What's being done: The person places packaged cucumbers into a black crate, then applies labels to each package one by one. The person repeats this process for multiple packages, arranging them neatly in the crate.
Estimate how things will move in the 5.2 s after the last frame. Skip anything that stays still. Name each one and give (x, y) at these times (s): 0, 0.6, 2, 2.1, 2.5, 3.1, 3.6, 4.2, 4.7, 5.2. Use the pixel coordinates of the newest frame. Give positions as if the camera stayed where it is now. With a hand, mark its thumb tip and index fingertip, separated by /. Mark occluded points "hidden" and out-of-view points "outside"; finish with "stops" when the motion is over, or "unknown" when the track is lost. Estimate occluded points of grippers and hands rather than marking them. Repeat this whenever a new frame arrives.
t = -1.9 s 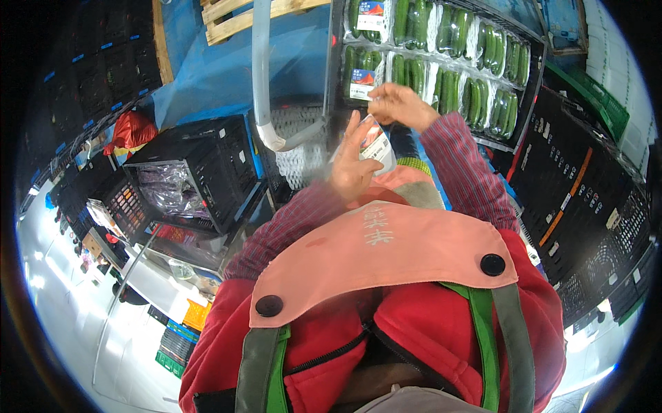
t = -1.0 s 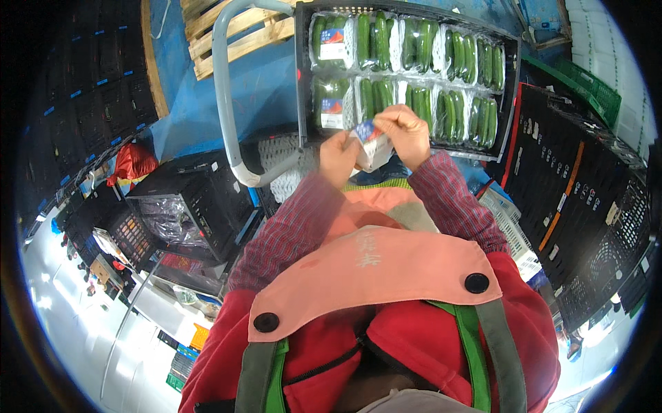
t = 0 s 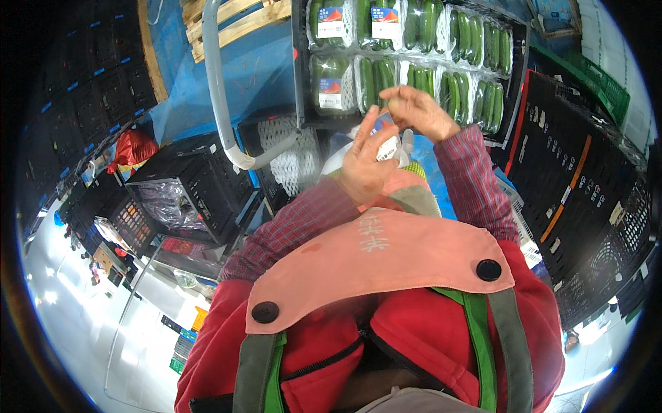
white label backing strip: (393, 151) (388, 164) (383, 162) (386, 160) (399, 134) (393, 139) (411, 157) (404, 157) (398, 169) (408, 168)
blue and red product label: (385, 134) (370, 136) (386, 92) stops
blue and red product label: hidden hidden (380, 146) (382, 142) (395, 115) (429, 31) stops
blue and red product label: hidden hidden hidden hidden hidden hidden (400, 140) (396, 138) (421, 98) (432, 97)
left hand: (390, 160)/(397, 152) (364, 130)/(368, 124) (375, 139)/(372, 123) (378, 133)/(377, 117) (381, 117)/(384, 118) (374, 146)/(380, 142) (381, 141)/(397, 137) (385, 142)/(388, 142) (382, 158)/(390, 157) (401, 139)/(398, 121)
right hand: (390, 102)/(382, 96) (377, 128)/(375, 117) (385, 134)/(381, 118) (388, 131)/(384, 117) (398, 99)/(398, 95) (428, 23)/(450, 19) (397, 127)/(391, 105) (407, 127)/(409, 122) (423, 87)/(439, 80) (410, 139)/(407, 124)

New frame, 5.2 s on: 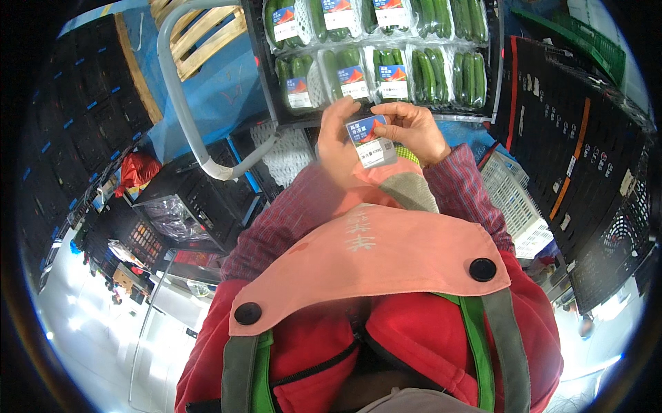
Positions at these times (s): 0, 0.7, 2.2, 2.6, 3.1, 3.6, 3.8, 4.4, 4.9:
white label backing strip: (380, 158) (387, 131) (384, 138) (389, 142) (385, 136) (388, 138) (395, 137) (409, 138) (405, 133)
blue and red product label: (370, 140) (428, 34) (435, 14) stops
blue and red product label: hidden hidden (416, 94) (430, 84) stops
blue and red product label: hidden hidden hidden (380, 123) (381, 116) (388, 125) (394, 127) (400, 126) (471, 84)
blue and red product label: hidden hidden hidden (370, 83) (362, 73) (381, 72) (384, 81) (391, 96) (396, 107)
left hand: (367, 129)/(360, 110) (376, 148)/(371, 142) (375, 144)/(373, 142) (383, 148)/(386, 143) (376, 134)/(379, 130) (389, 134)/(388, 129) (381, 116)/(391, 106) (394, 123)/(395, 120) (385, 131)/(400, 131)
right hand: (377, 127)/(373, 112) (440, 27)/(440, 25) (417, 87)/(417, 85) (425, 74)/(441, 60) (388, 142)/(396, 100) (403, 109)/(404, 94) (398, 111)/(403, 95) (416, 118)/(417, 114) (469, 78)/(481, 68)

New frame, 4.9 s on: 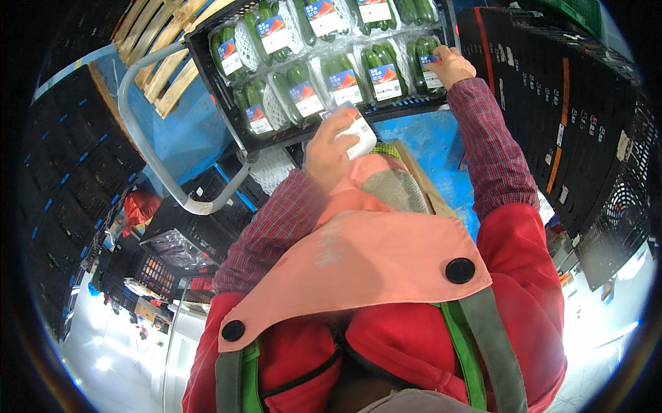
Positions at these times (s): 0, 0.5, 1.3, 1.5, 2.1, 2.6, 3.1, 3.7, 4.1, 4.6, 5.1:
white label backing strip: (360, 141) (360, 128) (351, 124) (361, 141) (366, 116) (351, 129) (348, 133) (350, 119) (275, 104) (270, 263) (277, 267)
blue and red product label: (345, 117) (350, 112) (351, 115) (360, 120) (395, 86) outside outside outside outside outside hidden
left hand: (341, 143)/(354, 140) (343, 131)/(353, 127) (355, 133)/(356, 122) (358, 138)/(363, 125) (351, 131)/(353, 116) (346, 138)/(346, 125) (343, 137)/(343, 124) (346, 128)/(345, 120) (241, 128)/(240, 107) (220, 310)/(218, 306) (294, 255)/(267, 245)
right hand: (429, 65)/(440, 51) (368, 133)/(362, 106) (362, 122)/(354, 115) (366, 116)/(360, 117) (406, 73)/(402, 83) (417, 2)/outside (413, 13)/(413, 9) (408, 4)/outside (336, 172)/(312, 152) (352, 209)/(344, 185) (279, 269)/(279, 268)

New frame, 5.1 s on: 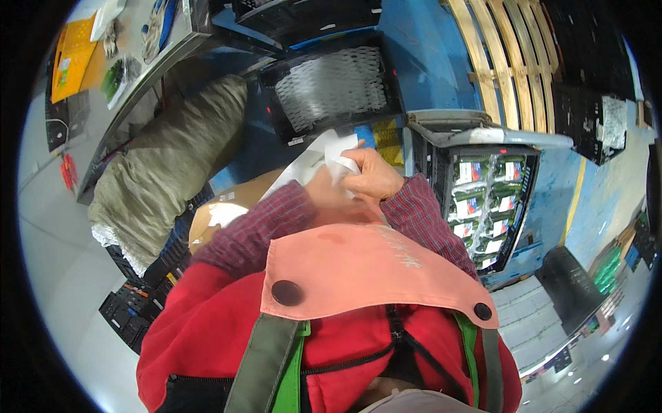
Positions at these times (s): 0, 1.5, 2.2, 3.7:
white label backing strip: (321, 157) (314, 179) (314, 179) (312, 155)
white foam net sheet: (331, 87) (331, 87) (323, 89) (438, 199)
left hand: (357, 196)/(357, 146) (356, 178)/(351, 172) (356, 175)/(351, 165) (342, 174)/(339, 165)
right hand: (347, 182)/(340, 175) (366, 86)/(381, 77) (331, 76)/(328, 60) (495, 238)/(500, 228)

